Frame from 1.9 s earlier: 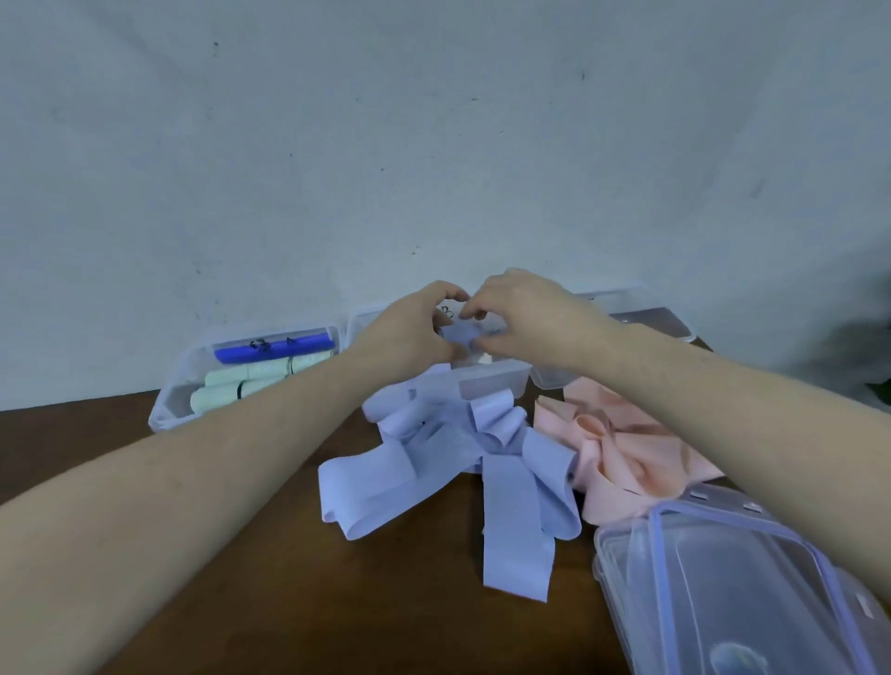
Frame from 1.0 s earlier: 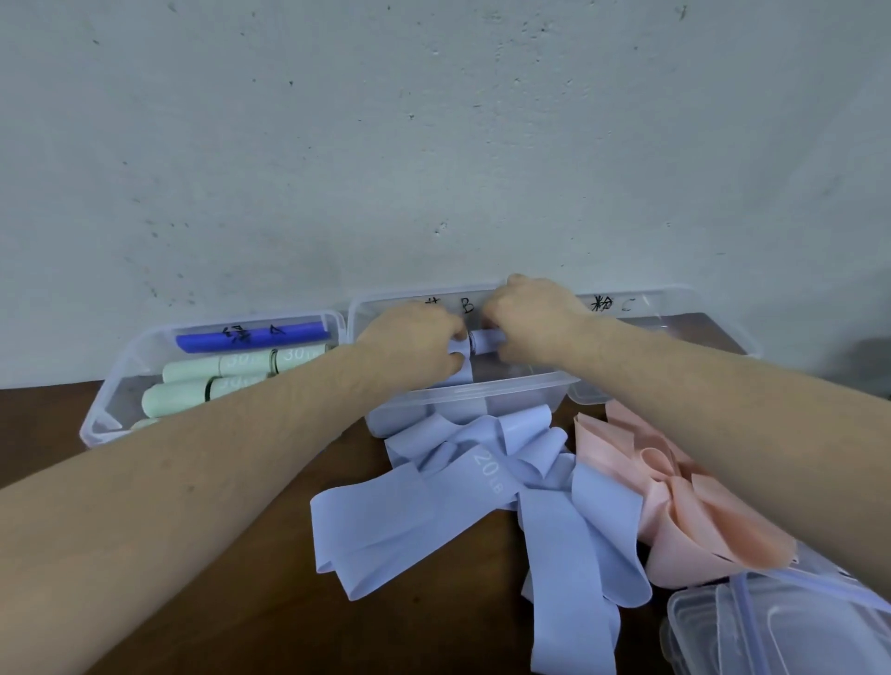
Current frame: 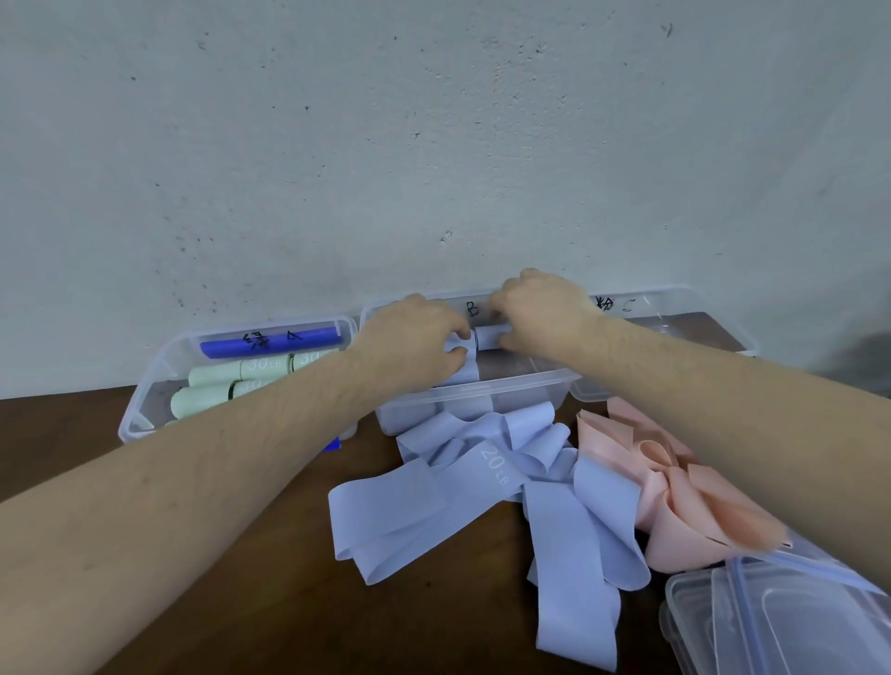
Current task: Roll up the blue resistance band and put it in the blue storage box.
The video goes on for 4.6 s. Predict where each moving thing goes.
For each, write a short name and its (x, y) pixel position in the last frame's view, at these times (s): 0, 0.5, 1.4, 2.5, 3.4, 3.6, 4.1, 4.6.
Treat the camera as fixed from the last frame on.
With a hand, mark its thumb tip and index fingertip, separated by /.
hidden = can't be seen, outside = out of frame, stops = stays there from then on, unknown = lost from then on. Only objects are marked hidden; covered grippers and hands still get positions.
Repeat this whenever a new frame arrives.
blue resistance band: (420, 505) (454, 495) (356, 661) (317, 661) outside outside outside outside
left hand: (463, 341)/(469, 329) (450, 488)/(455, 447) (266, 655)/(300, 537) (234, 531)/(262, 503) outside outside outside outside
right hand: (499, 325)/(493, 309) (510, 364)/(512, 369) (270, 638)/(287, 642) (255, 659)/(300, 666) outside outside outside outside

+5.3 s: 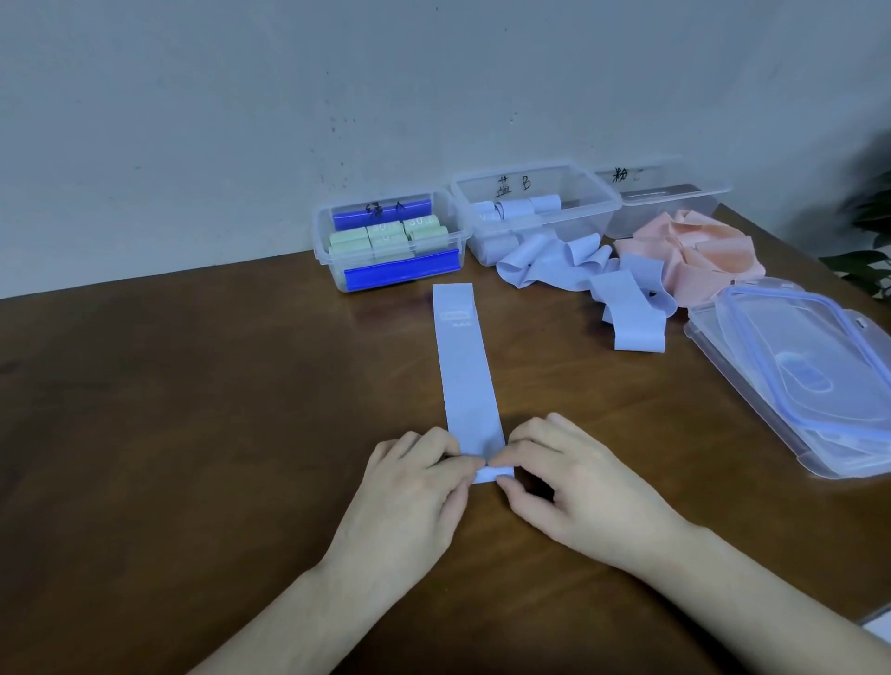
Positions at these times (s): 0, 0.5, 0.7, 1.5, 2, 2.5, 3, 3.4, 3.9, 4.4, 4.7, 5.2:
blue resistance band: (466, 383) (465, 376) (464, 371) (462, 361) (460, 355) (466, 384) (462, 408) (461, 403) (459, 393) (460, 385) (463, 385) (479, 413)
left hand: (465, 476)/(484, 466) (466, 463)/(477, 456) (461, 458)/(468, 446) (451, 435)/(461, 422) (451, 426)/(458, 401) (458, 448)/(466, 436) (459, 467)/(466, 453) (455, 472)/(457, 451) (448, 445)/(458, 427) (451, 435)/(454, 412) (454, 424)/(459, 399) (463, 431)/(476, 410)
right hand: (502, 478)/(488, 467) (504, 471)/(488, 456) (499, 453)/(486, 445) (492, 436)/(480, 417) (489, 414)/(476, 393) (490, 445)/(477, 428) (486, 478)/(472, 457) (481, 460)/(470, 435) (480, 438)/(470, 411) (480, 417)/(471, 401) (475, 431)/(463, 400) (488, 461)/(474, 431)

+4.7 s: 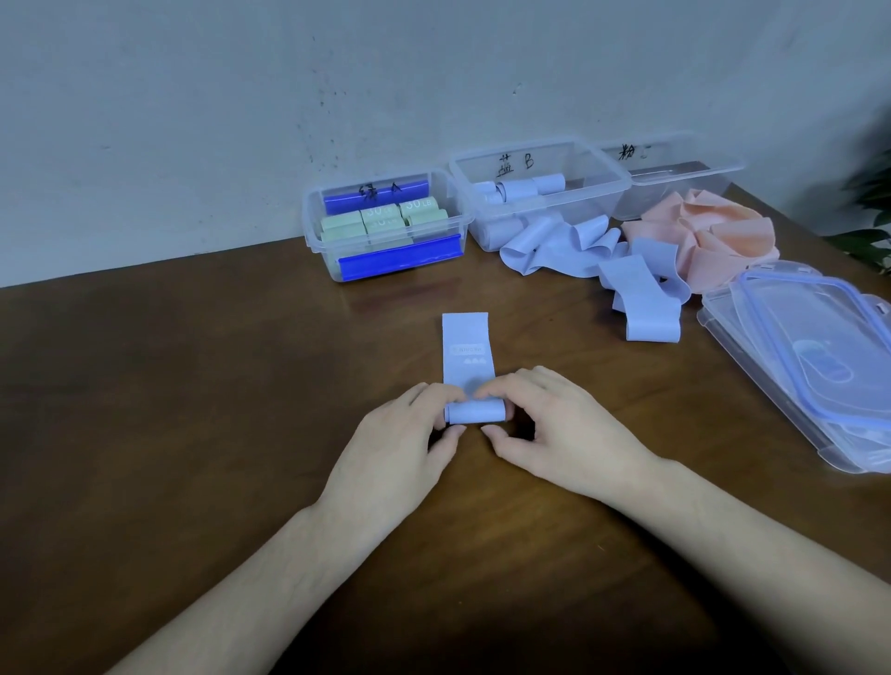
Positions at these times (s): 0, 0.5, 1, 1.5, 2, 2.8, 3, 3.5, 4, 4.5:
blue resistance band: (471, 383) (489, 413) (490, 406) (492, 392) (495, 381) (502, 353) (504, 346) (558, 305) (639, 223) (606, 142)
left hand: (462, 424)/(467, 397) (473, 433)/(485, 409) (470, 437)/(477, 413) (465, 414)/(478, 397) (468, 399)/(480, 381) (485, 361)/(492, 318) (489, 351)/(493, 310) (565, 305)/(580, 262) (638, 231)/(625, 164) (609, 148)/(610, 83)
right hand: (484, 431)/(471, 398) (501, 465)/(484, 432) (498, 442)/(488, 416) (504, 417)/(494, 388) (505, 402)/(500, 370) (516, 370)/(508, 337) (516, 362)/(513, 344) (563, 352)/(572, 325) (664, 237)/(647, 202) (614, 151)/(597, 137)

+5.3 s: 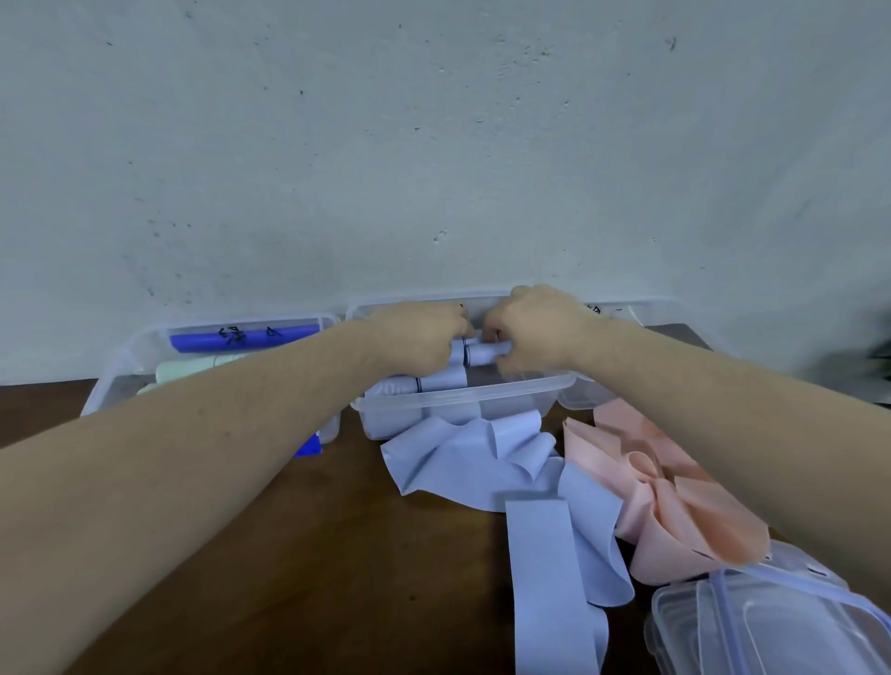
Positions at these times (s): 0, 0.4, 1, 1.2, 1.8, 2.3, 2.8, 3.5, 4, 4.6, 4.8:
blue resistance band: (550, 589) (550, 589) (550, 589) (550, 589) (550, 589) (556, 598) outside outside outside outside outside
left hand: (433, 338)/(467, 339) (434, 346)/(457, 346) (434, 341)/(458, 342) (436, 333)/(470, 330) (475, 389)/(487, 381) (550, 575)/(517, 499) (398, 599)/(408, 535) outside/(227, 630) (211, 600)/(247, 551) (244, 567)/(240, 489) (248, 583)/(245, 491)
right hand: (497, 357)/(487, 339) (489, 356)/(484, 342) (491, 355)/(484, 335) (492, 357)/(482, 331) (518, 335)/(515, 334) (574, 480)/(604, 520) (441, 624)/(495, 625) (148, 645)/(167, 620) outside outside outside

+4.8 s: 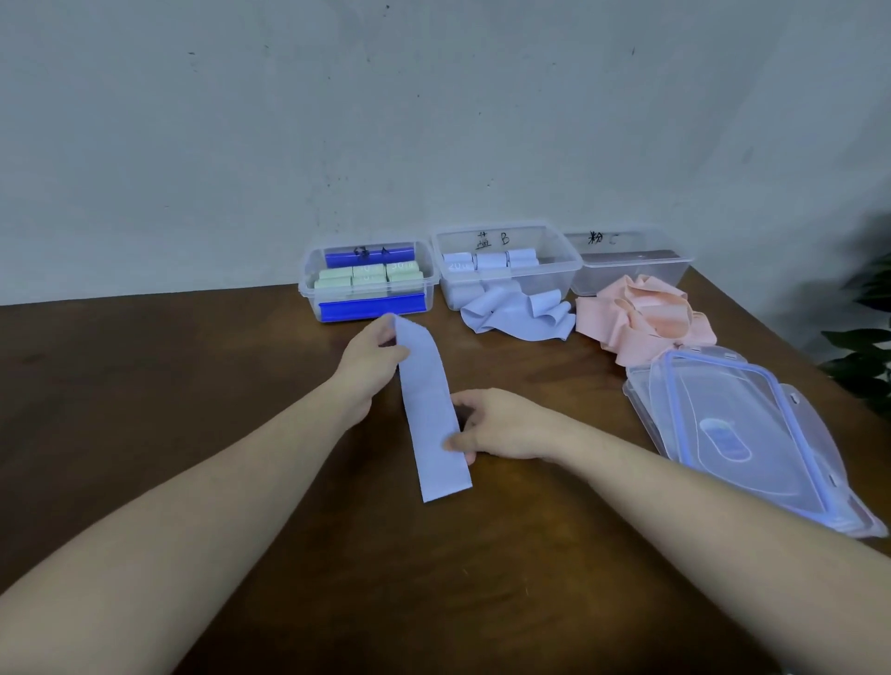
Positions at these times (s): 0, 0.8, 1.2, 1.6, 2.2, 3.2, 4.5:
blue resistance band: (430, 409) (434, 439) (434, 440) (436, 446) (438, 448) (433, 437) (428, 418)
left hand: (404, 353)/(393, 318) (414, 373)/(413, 335) (449, 526)/(451, 498) (448, 563)/(456, 549) (447, 552)/(460, 537) (442, 520)/(449, 526) (427, 490)/(436, 481)
right hand: (445, 438)/(435, 412) (455, 489)/(434, 453) (474, 537)/(452, 498) (478, 553)/(460, 529) (484, 540)/(471, 534) (480, 525)/(467, 515) (469, 485)/(449, 468)

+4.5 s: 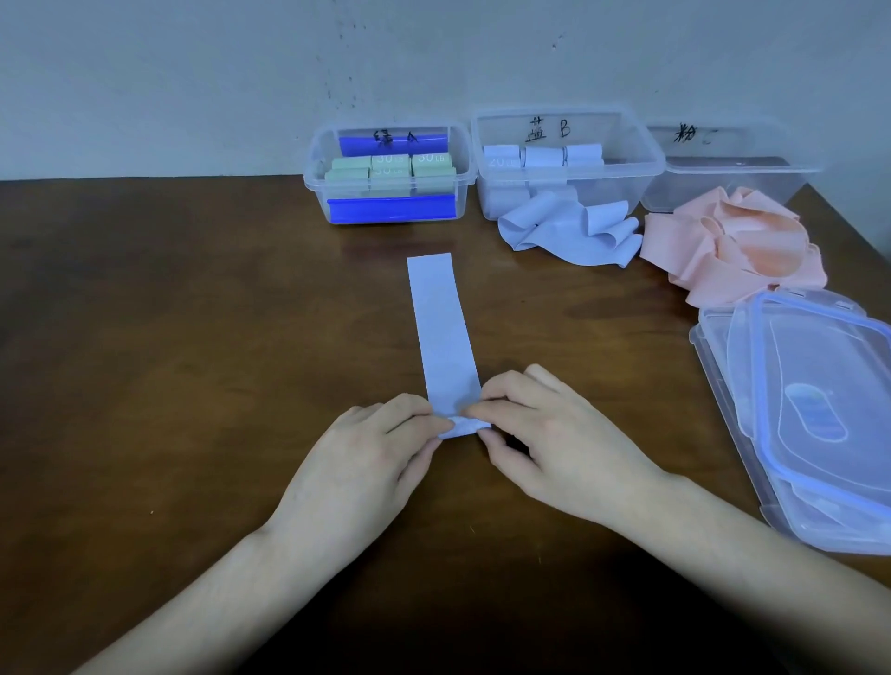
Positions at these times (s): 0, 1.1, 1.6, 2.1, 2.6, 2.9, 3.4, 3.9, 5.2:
blue resistance band: (445, 349) (442, 331) (440, 322) (441, 316) (455, 369) (455, 366) (453, 355) (454, 345) (452, 311)
left hand: (436, 436)/(448, 426) (432, 405)/(443, 385) (426, 382)/(438, 364) (429, 374)/(436, 352) (440, 419)/(454, 403) (445, 419)/(450, 396) (436, 397)/(445, 375) (434, 379)/(444, 353) (429, 324)/(440, 295)
right hand: (486, 433)/(465, 411) (479, 402)/(463, 374) (475, 378)/(459, 351) (467, 359)/(455, 348) (477, 427)/(462, 395) (475, 409)/(464, 394) (478, 385)/(466, 369) (477, 367)/(466, 348) (471, 326)/(458, 297)

